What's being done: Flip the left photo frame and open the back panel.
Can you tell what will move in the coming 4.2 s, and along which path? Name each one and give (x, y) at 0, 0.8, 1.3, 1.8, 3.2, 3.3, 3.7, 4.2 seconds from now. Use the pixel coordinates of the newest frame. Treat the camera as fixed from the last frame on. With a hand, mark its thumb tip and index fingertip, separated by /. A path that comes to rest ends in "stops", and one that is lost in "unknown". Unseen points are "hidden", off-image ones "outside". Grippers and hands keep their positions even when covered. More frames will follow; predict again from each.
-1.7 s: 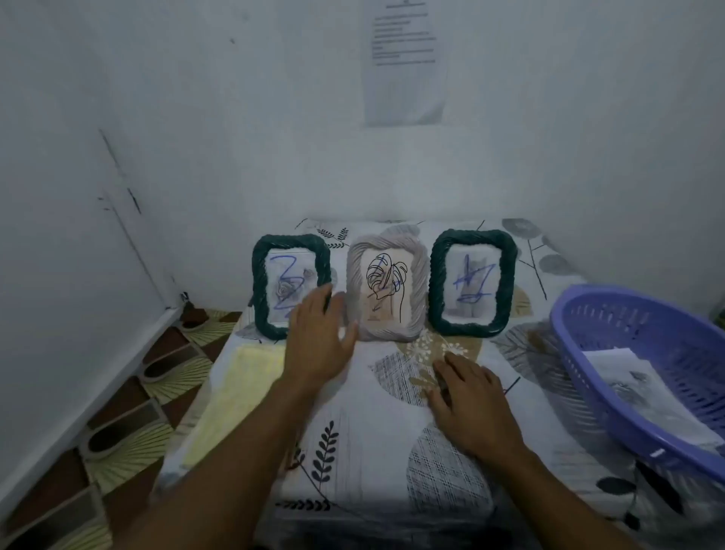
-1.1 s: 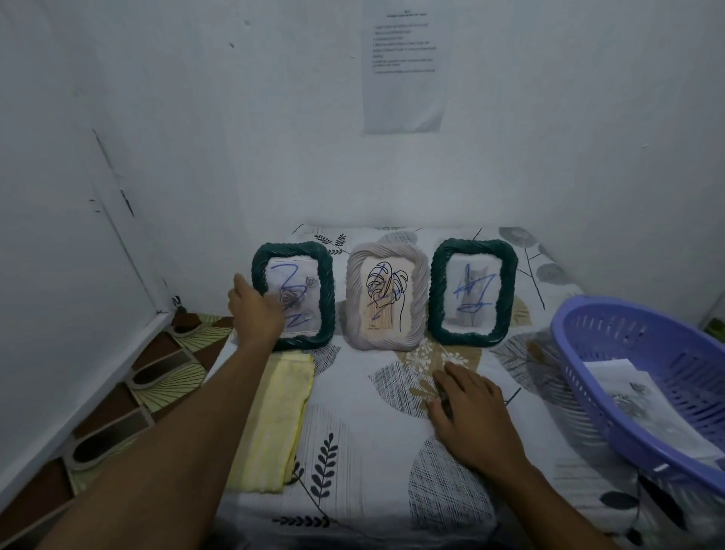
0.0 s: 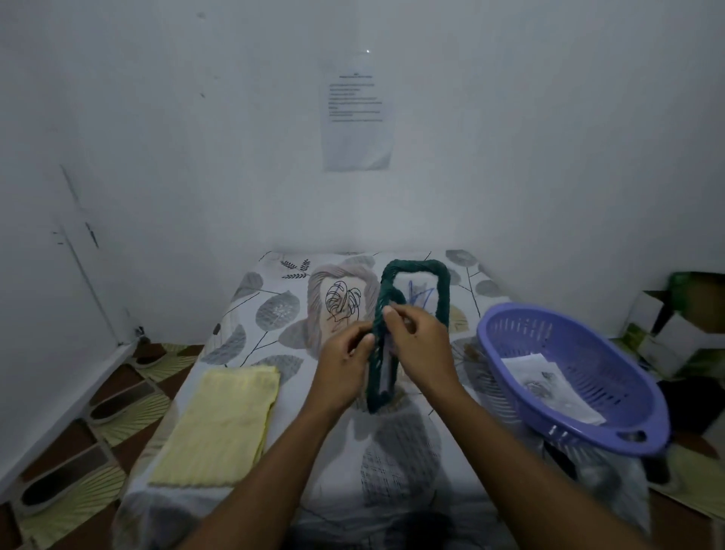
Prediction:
green photo frame: (384, 352) (387, 392) (380, 406) (382, 399) (385, 414) stops
brown cardboard back panel: hidden (386, 391) (380, 404) (382, 397) (385, 412) stops
left hand: (374, 330)/(387, 326) (365, 347)/(356, 325) (342, 348)/(351, 336) (342, 373)/(353, 363) (348, 432)/(353, 395) (349, 432)/(352, 395) (346, 432)/(351, 393) (355, 432)/(351, 392)
right hand: (386, 309)/(386, 304) (418, 339)/(410, 322) (407, 346)/(404, 335) (410, 353)/(411, 343) (421, 433)/(411, 392) (415, 436)/(410, 392) (419, 440)/(406, 392) (424, 435)/(408, 389)

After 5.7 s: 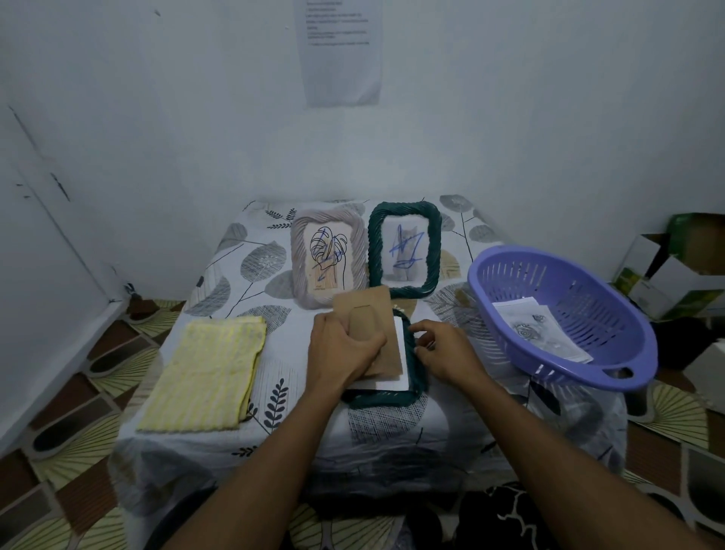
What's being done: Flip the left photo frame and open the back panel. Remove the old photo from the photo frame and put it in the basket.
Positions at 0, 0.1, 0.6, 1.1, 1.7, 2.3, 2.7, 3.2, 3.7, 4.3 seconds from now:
brown cardboard back panel: (369, 331) (356, 325) (306, 352) (307, 355) (296, 356) stops
photo print with gray picture: (395, 376) (395, 376) (395, 376) (395, 376) (388, 356) (380, 343) (423, 327) (486, 341) (488, 354) (488, 354)
photo print with gray flower sketch: (536, 330) (536, 330) (536, 330) (536, 330) (536, 330) (536, 330) (536, 330) (536, 330) (536, 330) (509, 320)
left hand: (383, 334)/(354, 336) (369, 327)/(338, 330) (320, 354)/(285, 345) (319, 357)/(308, 343) (378, 350)/(356, 348) (360, 325)/(357, 328) (391, 319)/(392, 317) (449, 335)/(455, 335) (449, 314)/(457, 328) (481, 294)/(477, 278)
right hand: (417, 347)/(407, 330) (421, 346)/(412, 333) (439, 351)/(428, 335) (436, 351)/(422, 338) (431, 350)/(417, 337) (423, 343)/(416, 335) (479, 305)/(482, 273) (514, 293)/(518, 297) (481, 308)/(484, 303) (497, 333)/(520, 325)

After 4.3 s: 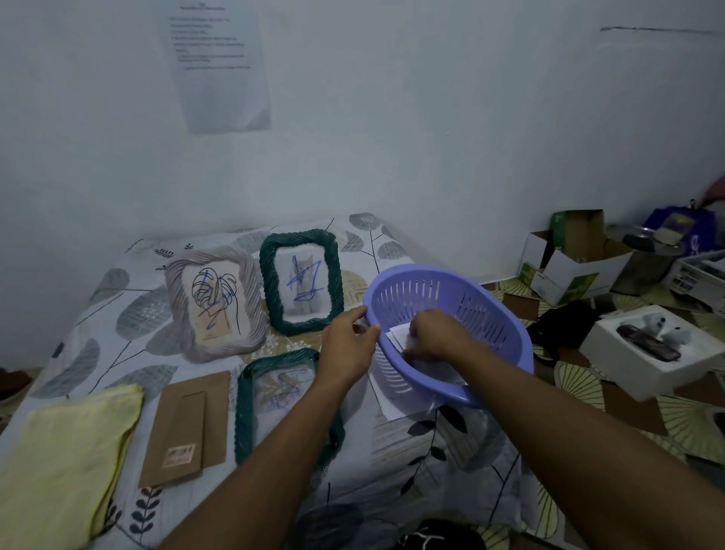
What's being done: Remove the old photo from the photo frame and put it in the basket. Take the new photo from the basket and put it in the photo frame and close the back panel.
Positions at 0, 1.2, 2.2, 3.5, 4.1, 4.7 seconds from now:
green photo frame: (283, 403) (283, 403) (281, 416) (281, 415) (281, 415) (287, 417)
brown cardboard back panel: (187, 428) (187, 428) (187, 428) (187, 428) (189, 422) (289, 391)
photo print with gray flower sketch: (410, 344) (310, 324) (288, 411) (285, 408) (285, 408) (296, 444)
left hand: (377, 323)/(372, 305) (284, 320)/(280, 307) (270, 400)/(252, 381) (234, 384)/(227, 382) (200, 406)/(178, 425) (268, 367)/(257, 363)
right hand: (403, 356)/(422, 346) (334, 304)/(338, 286) (296, 395)/(304, 380) (300, 394)/(306, 372) (302, 393)/(306, 372) (318, 375)/(317, 354)

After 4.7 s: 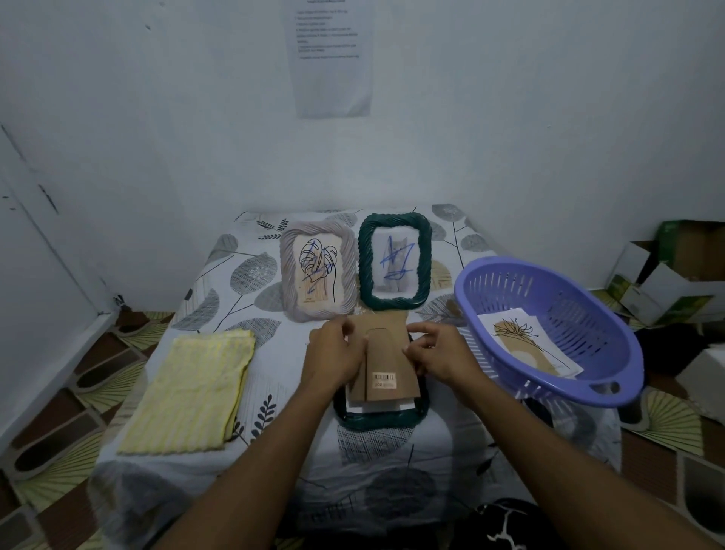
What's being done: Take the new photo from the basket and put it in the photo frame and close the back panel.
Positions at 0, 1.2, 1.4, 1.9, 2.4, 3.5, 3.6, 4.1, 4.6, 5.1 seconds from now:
brown cardboard back panel: (379, 357) (377, 373) (377, 374) (377, 372) (376, 372) (376, 374) (375, 375) (376, 386) stops
left hand: (365, 332)/(354, 327) (353, 354)/(349, 342) (351, 354)/(350, 345) (356, 356)/(338, 329) (353, 355)/(344, 332) (350, 358)/(342, 338) (352, 373)/(342, 357) (358, 410)/(342, 418) (359, 407)/(353, 392) (361, 414)/(345, 420)
right hand: (408, 347)/(406, 328) (398, 363)/(405, 355) (398, 365)/(409, 371) (396, 351)/(405, 332) (396, 349)/(402, 329) (406, 359)/(406, 346) (409, 371)/(409, 363) (414, 411)/(420, 409) (413, 414)/(413, 410) (417, 410)/(409, 401)

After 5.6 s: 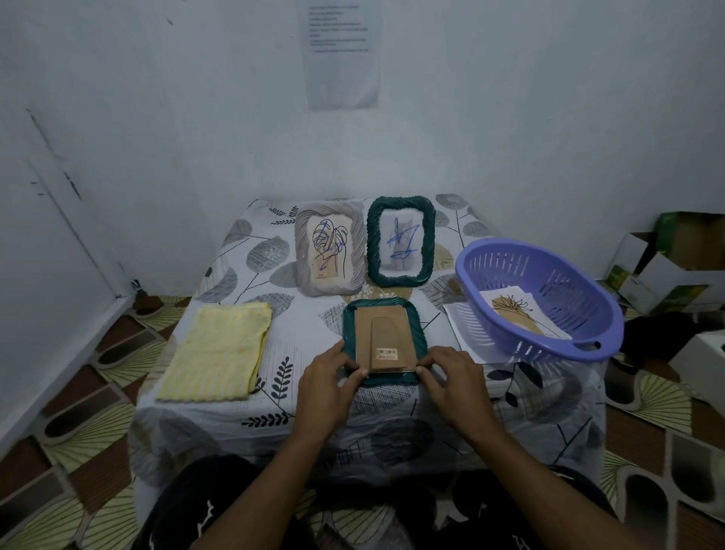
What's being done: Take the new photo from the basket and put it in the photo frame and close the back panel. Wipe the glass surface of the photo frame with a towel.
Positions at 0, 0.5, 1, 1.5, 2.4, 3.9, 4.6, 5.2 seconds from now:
green photo frame: (384, 341) (384, 341) (369, 318) (368, 315) (356, 326) (378, 308) (382, 301) (393, 279)
brown cardboard back panel: (384, 338) (385, 339) (374, 306) hidden hidden hidden hidden hidden
photo print with gray flower sketch: hidden hidden hidden (369, 312) (356, 323) (386, 303) (391, 297) (395, 276)
yellow towel: (217, 350) (217, 350) (217, 350) (217, 350) (240, 338) (317, 305) (326, 304) (332, 302)
left hand: (365, 371)/(357, 374) (359, 354)/(354, 358) (417, 326)/(379, 295) (340, 307)/(363, 295) (271, 276)/(278, 285) (382, 314)/(371, 268) (382, 314)/(385, 276) (386, 322)/(390, 283)
right hand: (418, 371)/(420, 372) (425, 348)/(422, 350) (436, 286)/(417, 289) (404, 294)/(395, 292) (387, 293)/(380, 288) (409, 275)/(398, 264) (416, 270)/(405, 260) (430, 251)/(421, 239)

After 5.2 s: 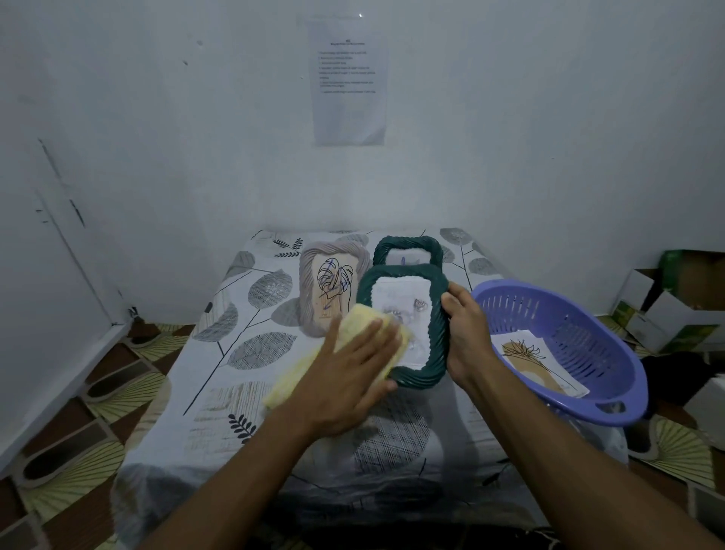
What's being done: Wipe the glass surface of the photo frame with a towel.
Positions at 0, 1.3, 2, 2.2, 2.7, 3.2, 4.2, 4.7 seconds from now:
green photo frame: (401, 325) (395, 326) (385, 328) (381, 341) (390, 339) (413, 341) (353, 337) (289, 313)
photo print with gray flower sketch: (403, 322) (395, 323) (384, 323) (380, 337) (391, 335) (411, 338) (352, 336) (287, 313)
yellow towel: (339, 356) (339, 369) (334, 359) (333, 360) (343, 361) (315, 390) (234, 406) (238, 416)
left hand: (396, 377)/(399, 332) (371, 348)/(374, 312) (350, 319)/(355, 286) (354, 320)/(356, 287) (366, 331)/(370, 294) (346, 393)/(343, 355) (266, 406)/(262, 367) (236, 285)/(264, 300)
right hand: (440, 298)/(431, 285) (434, 294)/(423, 282) (422, 293)/(410, 282) (415, 302)/(403, 291) (425, 303)/(413, 292) (452, 309)/(445, 296) (391, 306)/(383, 291) (325, 284)/(318, 269)

